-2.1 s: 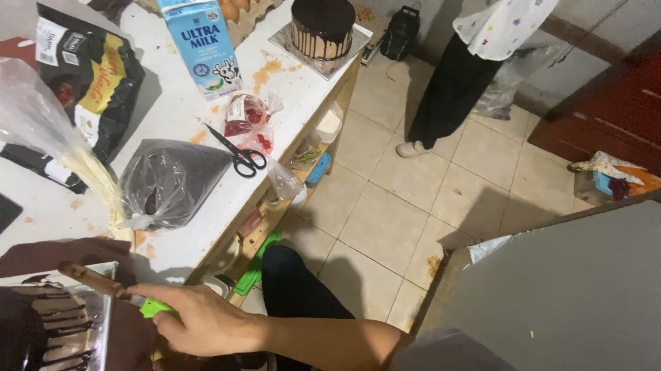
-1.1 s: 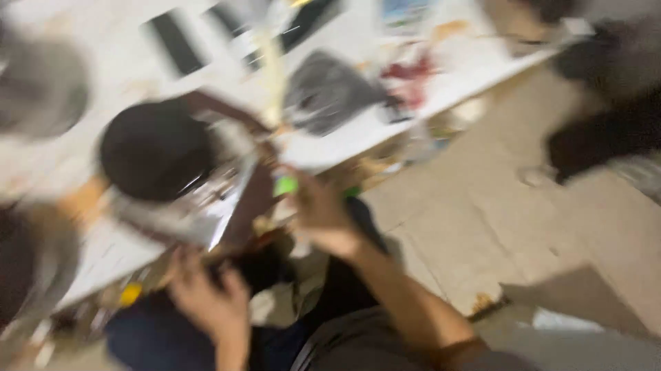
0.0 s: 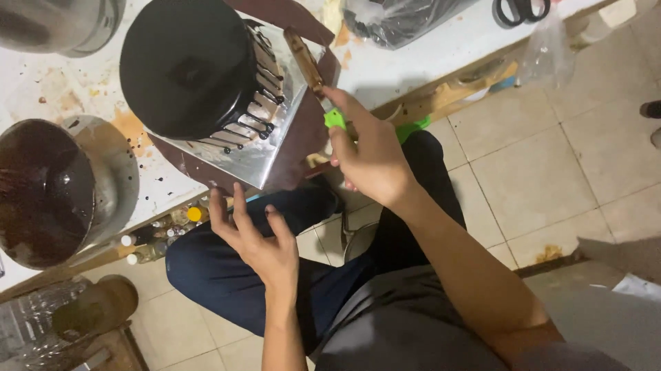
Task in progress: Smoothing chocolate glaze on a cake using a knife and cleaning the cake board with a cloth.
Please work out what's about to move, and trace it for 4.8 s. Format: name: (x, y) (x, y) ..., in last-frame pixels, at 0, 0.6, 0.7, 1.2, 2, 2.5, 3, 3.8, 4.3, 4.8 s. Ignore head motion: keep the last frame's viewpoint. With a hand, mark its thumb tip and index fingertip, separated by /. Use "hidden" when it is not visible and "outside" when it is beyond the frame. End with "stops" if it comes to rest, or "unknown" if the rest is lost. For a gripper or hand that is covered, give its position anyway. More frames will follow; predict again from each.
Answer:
green-handled palette knife: (321, 95) (314, 99) (312, 102) (312, 118) (326, 132) (325, 123) (336, 135) (399, 139) (221, 103) (131, 187)
left hand: (267, 206)/(237, 183) (276, 208)/(250, 182) (277, 208)/(253, 182) (285, 207)/(261, 182) (323, 199)/(304, 168) (313, 202)/(299, 176) (313, 203)/(298, 177) (316, 215)/(293, 189) (318, 215)/(294, 185) (316, 230)/(288, 210)
right hand: (337, 129)/(328, 95) (334, 134)/(323, 100) (333, 137)/(323, 104) (335, 159)/(322, 122) (353, 164)/(335, 125) (346, 150)/(333, 111) (365, 165)/(342, 131) (418, 157)/(388, 121) (234, 126)/(192, 69) (177, 188)/(151, 179)

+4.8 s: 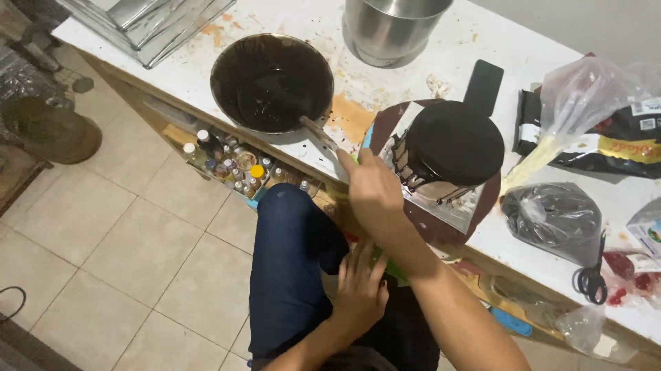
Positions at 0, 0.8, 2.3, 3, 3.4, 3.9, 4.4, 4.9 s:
green-handled palette knife: (333, 145) (381, 222) (483, 216) (476, 219) (477, 226) (474, 231) (473, 233) (470, 241)
left hand: (378, 281)/(387, 253) (354, 252)/(355, 224) (353, 175)/(349, 171) (357, 177)/(352, 165) (364, 188)/(359, 176) (360, 201)/(357, 193) (388, 211)/(380, 206) (407, 220)/(399, 222)
right hand: (356, 175)/(343, 153) (390, 255)/(388, 224) (482, 237)/(487, 214) (478, 248)/(478, 227) (479, 256)/(477, 233) (477, 263)/(475, 239) (480, 268)/(476, 244) (481, 274)/(473, 249)

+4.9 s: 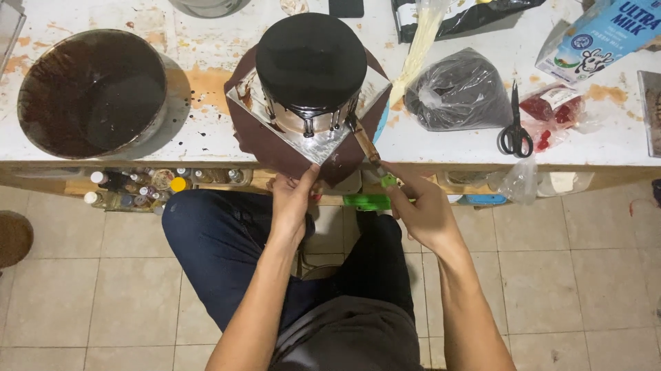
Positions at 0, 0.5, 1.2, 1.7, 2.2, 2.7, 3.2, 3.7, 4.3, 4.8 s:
green-handled palette knife: (376, 160) (370, 186) (180, 128) (239, 160) (399, 142) (379, 124) (379, 139) (418, 158) (161, 127) (351, 247)
left hand: (318, 166)/(313, 171) (333, 184)/(318, 172) (280, 200)/(271, 184) (280, 205)/(274, 187) (286, 174)/(286, 165) (281, 170)/(276, 165) (300, 176)/(295, 169) (314, 196)/(313, 182) (311, 241)/(313, 225) (311, 254)/(319, 244)
right hand: (396, 186)/(384, 165) (393, 210)/(381, 182) (206, 136)/(189, 126) (280, 183)/(265, 172) (399, 167)/(407, 146) (389, 154)/(385, 128) (392, 171)/(385, 144) (420, 170)/(419, 145) (201, 158)/(179, 140) (365, 260)/(358, 244)

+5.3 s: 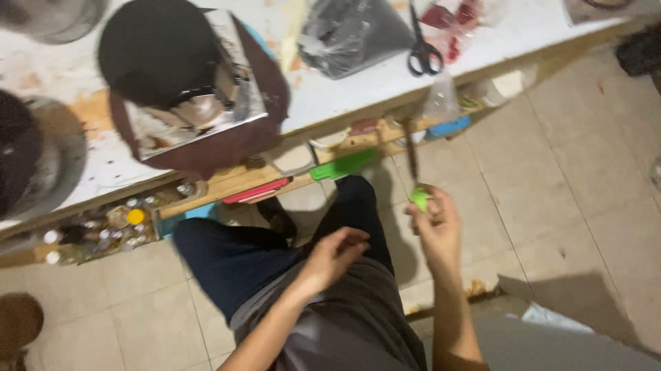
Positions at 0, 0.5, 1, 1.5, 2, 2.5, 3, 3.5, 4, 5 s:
green-handled palette knife: (416, 183) (450, 41) (400, 7) stops
chocolate drip cake on silver board and brown turntable: (176, 72) (176, 72) (176, 72) (191, 67) (197, 71) (196, 66) (183, 69) (208, 66) (183, 72) (183, 72)
left hand: (362, 246)/(367, 235) (315, 227)/(321, 216) (260, 218)/(266, 209) (204, 161)/(208, 158) (205, 160)/(208, 155) (204, 160)/(208, 156) (187, 150)/(193, 149) (211, 163)/(213, 157) (221, 148)/(222, 142) (285, 161)/(289, 151)
right hand: (411, 206)/(421, 186) (458, 68)/(469, 53) (297, 68)/(267, 49) (280, 63)/(251, 62) (288, 77)/(250, 74) (293, 86)/(249, 85) (216, 205)/(200, 214) (267, 235)/(238, 209) (265, 105)/(224, 83) (358, 226)/(342, 220)

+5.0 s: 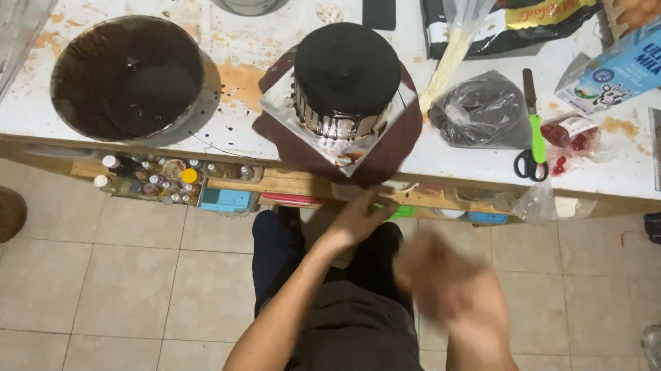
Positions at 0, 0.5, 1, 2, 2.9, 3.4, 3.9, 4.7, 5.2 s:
left hand: (390, 201)/(390, 191) (366, 205)/(365, 195) (298, 157)/(284, 152) (294, 162)/(286, 153) (353, 199)/(351, 191) (299, 160)/(293, 158) (340, 178)/(339, 177) (353, 206)/(353, 199) (492, 351)/(530, 361)
right hand: (425, 286)/(410, 272) (431, 264)/(409, 245) (419, 133)/(400, 110) (412, 152)/(383, 135) (437, 158)/(442, 109) (426, 175)/(449, 126) (429, 177)/(451, 128) (419, 185)/(437, 147) (435, 229)/(444, 201)

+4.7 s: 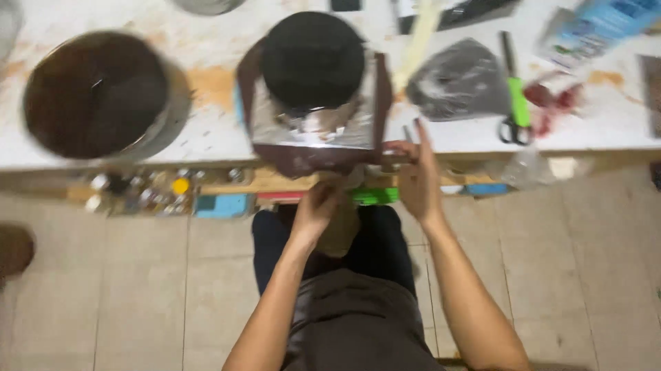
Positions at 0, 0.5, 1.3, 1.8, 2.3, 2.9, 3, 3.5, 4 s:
left hand: (338, 193)/(339, 187) (490, 319)/(529, 324) (350, 294)/(363, 285) (391, 297)/(406, 276) (312, 201)/(306, 179) (258, 163)/(251, 136) (258, 163)/(251, 135) (266, 167)/(254, 138) (277, 173)/(262, 144)
right hand: (402, 164)/(415, 122) (422, 205)/(428, 176) (486, 229)/(475, 186) outside/(536, 358) (438, 199)/(429, 163) (380, 118)/(357, 95) (375, 120)/(355, 97) (377, 131)/(354, 120) (369, 144)/(348, 129)

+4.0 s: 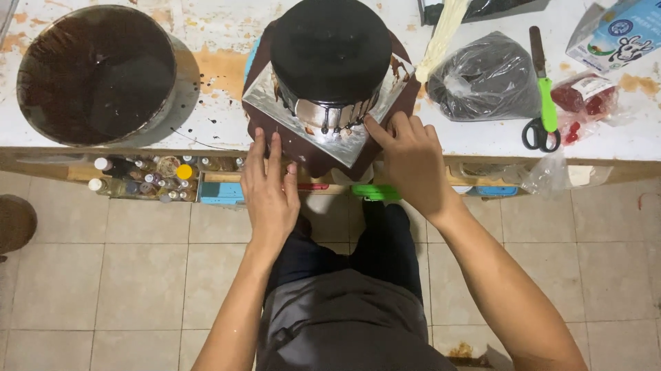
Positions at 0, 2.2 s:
chocolate drip cake on silver board and brown turntable: (330, 74) (507, 6)
left hand: (292, 167)/(277, 135) (390, 221)/(390, 198)
right hand: (391, 140)/(369, 124) (639, 185)/(606, 186)

